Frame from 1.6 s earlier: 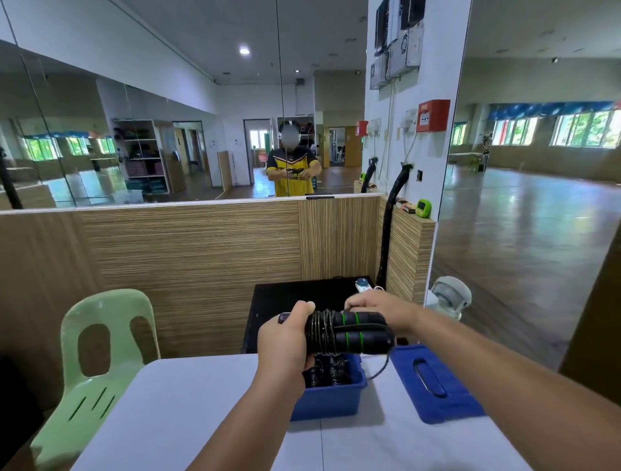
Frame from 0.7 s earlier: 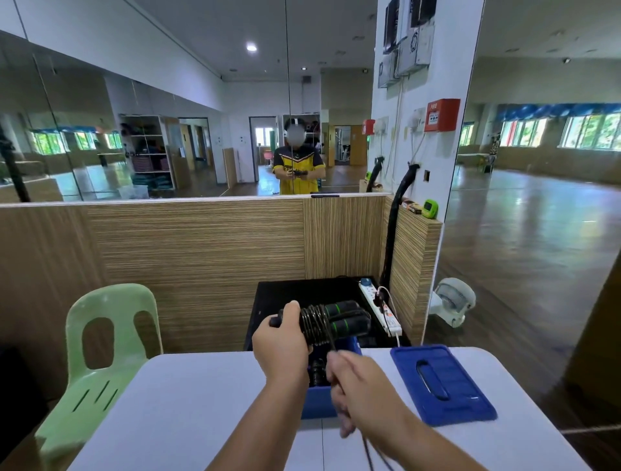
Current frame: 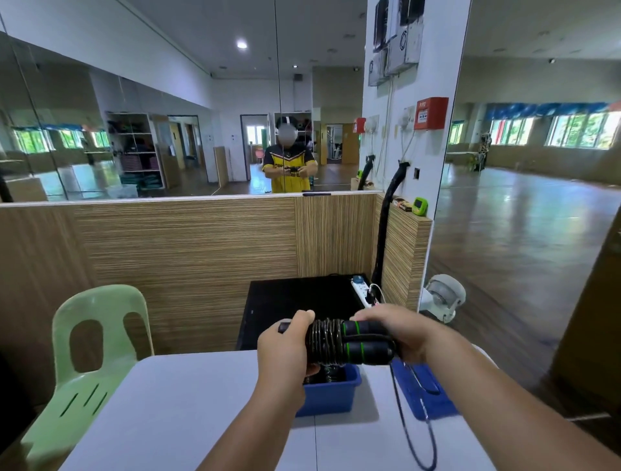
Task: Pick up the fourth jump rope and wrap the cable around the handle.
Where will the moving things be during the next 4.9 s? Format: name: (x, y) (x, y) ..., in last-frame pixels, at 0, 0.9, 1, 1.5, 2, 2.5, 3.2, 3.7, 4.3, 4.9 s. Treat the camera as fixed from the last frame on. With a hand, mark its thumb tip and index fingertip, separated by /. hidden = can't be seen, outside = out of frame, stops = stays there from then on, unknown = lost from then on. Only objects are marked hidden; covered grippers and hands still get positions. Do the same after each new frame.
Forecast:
black jump rope with green-striped handles: (337, 341) (343, 350) (343, 352) (334, 353) (325, 345) (353, 366) (346, 374) (344, 379) (337, 383) (337, 385)
left hand: (311, 311)/(309, 329) (339, 377)/(364, 330) (337, 381)/(365, 338) (332, 372)/(351, 336) (329, 362)/(346, 311) (354, 391)/(382, 340) (346, 404)/(368, 355) (333, 415)/(357, 372) (331, 411)/(335, 393) (330, 393)/(342, 371)
right hand: (351, 321)/(352, 327) (342, 310)/(352, 333) (342, 316)/(356, 337) (339, 323)/(345, 344) (351, 384)/(349, 409) (364, 373)/(351, 365) (360, 342)/(350, 345) (356, 355)/(349, 354) (347, 357)/(358, 365) (341, 357)/(342, 359)

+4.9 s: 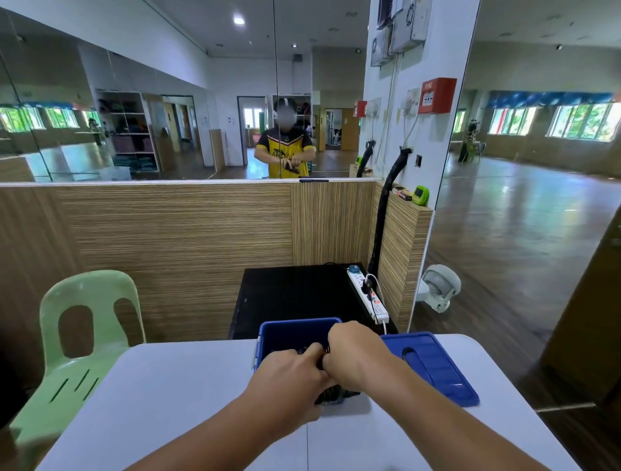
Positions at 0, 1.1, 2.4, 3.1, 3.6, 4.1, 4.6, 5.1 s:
black jump rope with green-striped handles: (330, 385) (331, 384) (331, 384) (329, 380) (321, 388) (317, 386) (312, 382) (313, 372)
left hand: (322, 392)/(336, 369) (316, 394)/(339, 370) (326, 376)/(324, 357) (325, 368)/(330, 359) (324, 363)/(333, 356) (329, 402)/(333, 359) (334, 365)/(337, 339) (331, 359)/(329, 348)
right hand: (334, 355)/(336, 357) (343, 370)/(348, 371) (336, 365)/(339, 366) (323, 375)/(331, 371) (333, 375)/(327, 375) (335, 371)/(331, 379) (331, 374)/(326, 379) (328, 364)/(306, 350)

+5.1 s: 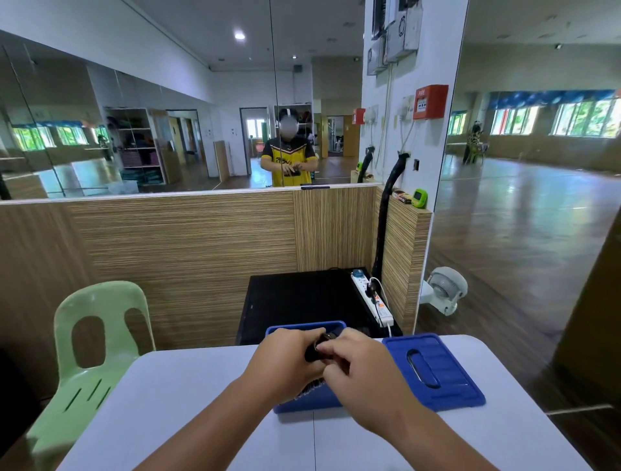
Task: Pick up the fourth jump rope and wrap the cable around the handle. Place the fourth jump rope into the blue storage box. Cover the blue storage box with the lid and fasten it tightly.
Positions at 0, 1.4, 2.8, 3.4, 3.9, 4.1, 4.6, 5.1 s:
black jump rope with green-striped handles: (314, 369) (311, 340) (292, 368) stops
blue storage box: (309, 365) (288, 336) (305, 351) (307, 354) (310, 356) (313, 362) (323, 401) (327, 412)
left hand: (332, 357)/(330, 347) (264, 332)/(268, 338) (266, 365)/(259, 350) (266, 365)/(261, 350) (267, 360)/(270, 349) (268, 364)/(275, 359) (269, 402)/(272, 389) (292, 384)/(285, 377)
right hand: (328, 361)/(307, 348) (316, 339)/(310, 335) (292, 357)/(299, 352) (291, 357)/(299, 353) (349, 353)/(358, 348) (355, 358)/(358, 358) (369, 398)/(374, 395) (377, 392)/(386, 394)

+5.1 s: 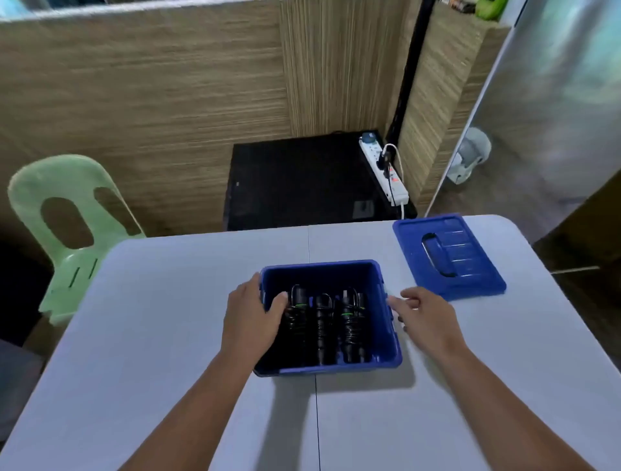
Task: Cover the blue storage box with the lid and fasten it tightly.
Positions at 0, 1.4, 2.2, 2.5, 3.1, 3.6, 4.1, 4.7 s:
blue storage box: (327, 319) (326, 362) stops
blue lid with black handle: (447, 256) (442, 255) (429, 220) (364, 247) (320, 316) stops
left hand: (282, 292)/(274, 283) (421, 269)/(403, 231) (393, 233)/(371, 213) (324, 259)/(305, 233) (275, 327)/(262, 315) (273, 344)/(259, 309) (242, 323)/(262, 337) (248, 325)/(258, 330)
right hand: (389, 298)/(399, 297) (481, 280)/(493, 262) (487, 233)/(486, 221) (420, 263)/(426, 240) (362, 349)/(367, 319) (357, 353)/(364, 332) (305, 353)/(310, 298) (282, 366)/(296, 313)

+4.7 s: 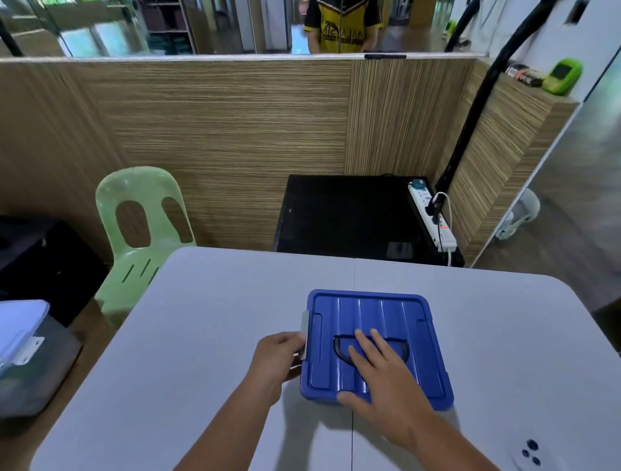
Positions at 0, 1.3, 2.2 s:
left hand: (302, 342)/(309, 349) (431, 375)/(414, 308) (370, 403)/(320, 328)
right hand: (337, 388)/(348, 339) (435, 344)/(440, 347) (393, 405)/(430, 337)

